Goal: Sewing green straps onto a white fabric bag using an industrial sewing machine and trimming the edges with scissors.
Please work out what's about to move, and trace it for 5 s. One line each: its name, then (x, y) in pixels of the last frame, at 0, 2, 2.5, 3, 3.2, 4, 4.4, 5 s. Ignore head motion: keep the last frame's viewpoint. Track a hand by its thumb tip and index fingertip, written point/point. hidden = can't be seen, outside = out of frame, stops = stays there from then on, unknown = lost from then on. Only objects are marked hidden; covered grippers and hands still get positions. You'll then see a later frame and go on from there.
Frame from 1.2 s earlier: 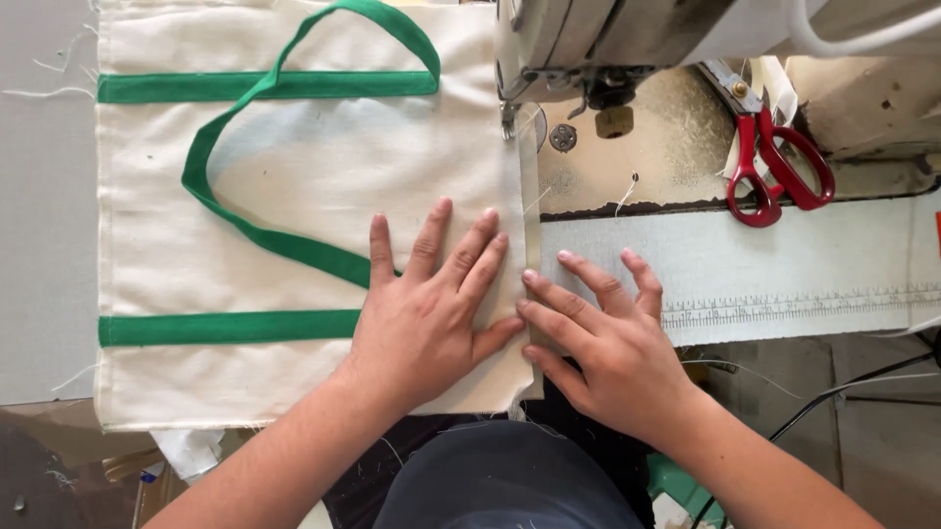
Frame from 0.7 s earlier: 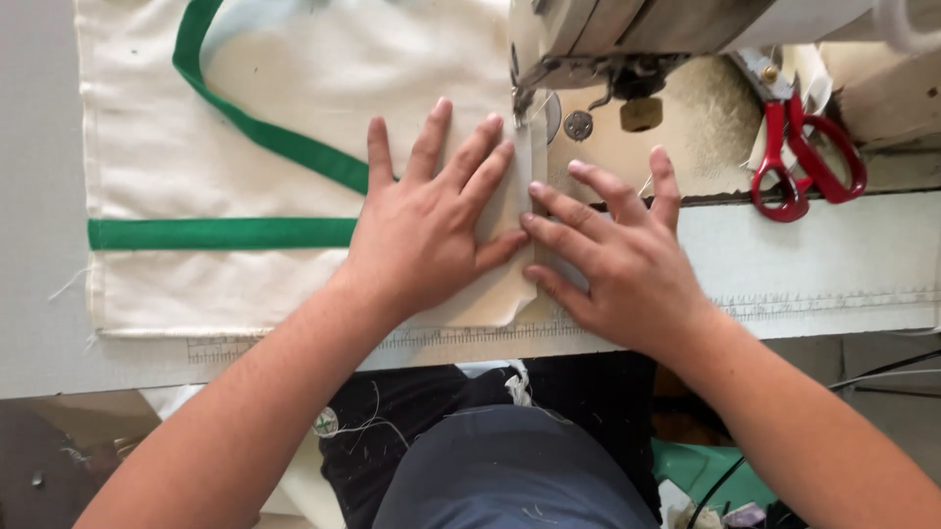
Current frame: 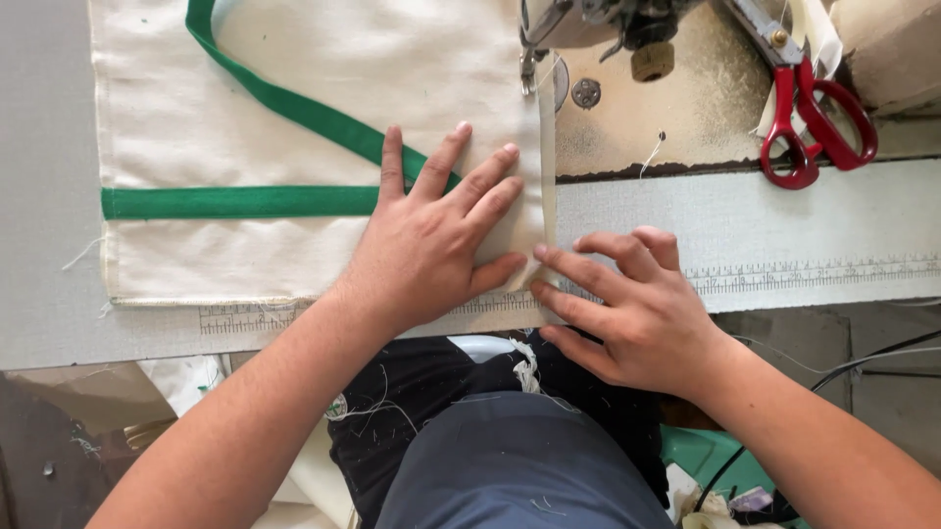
white fabric bag with green straps: (321, 96) outside outside (125, 49) (169, 186) (151, 221) (162, 206) (217, 255)
red-handled scissors: (794, 85) (794, 85) (794, 85) (794, 85) (787, 91) (632, 393) (517, 317) (536, 371)
left hand: (527, 259)/(516, 180) (515, 31)/outside (493, 23)/outside (400, 131)/(363, 32) (450, 258)/(412, 152) (481, 242)/(380, 131) (471, 241)/(373, 130) (514, 337)/(410, 221)

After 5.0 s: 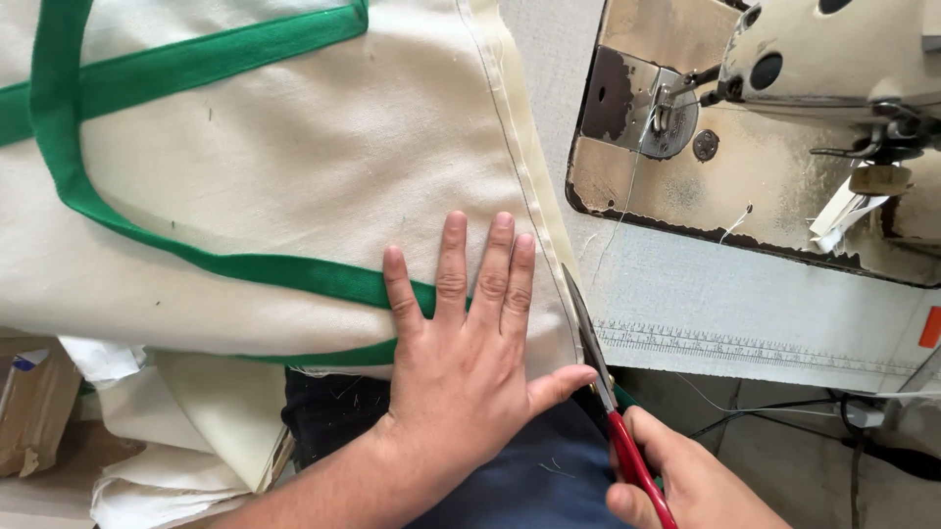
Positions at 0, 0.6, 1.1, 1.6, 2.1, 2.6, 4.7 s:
white fabric bag with green straps: (272, 203) (268, 241) (282, 258) (276, 329) (277, 348) (274, 345) (307, 53)
red-handled scissors: (613, 417) (601, 402) (592, 377) (589, 415) (579, 396) (558, 372) hidden
left hand: (601, 379)/(528, 231) (603, 421)/(537, 266) (520, 184)/outside (524, 303)/(476, 122) (525, 341)/(471, 167) (517, 361)/(468, 189) outside
right hand: (613, 495)/(625, 477) (599, 475)/(608, 465) (580, 444)/(605, 445) (581, 479)/(598, 476) (576, 467)/(609, 465) (568, 450)/(583, 443) unknown

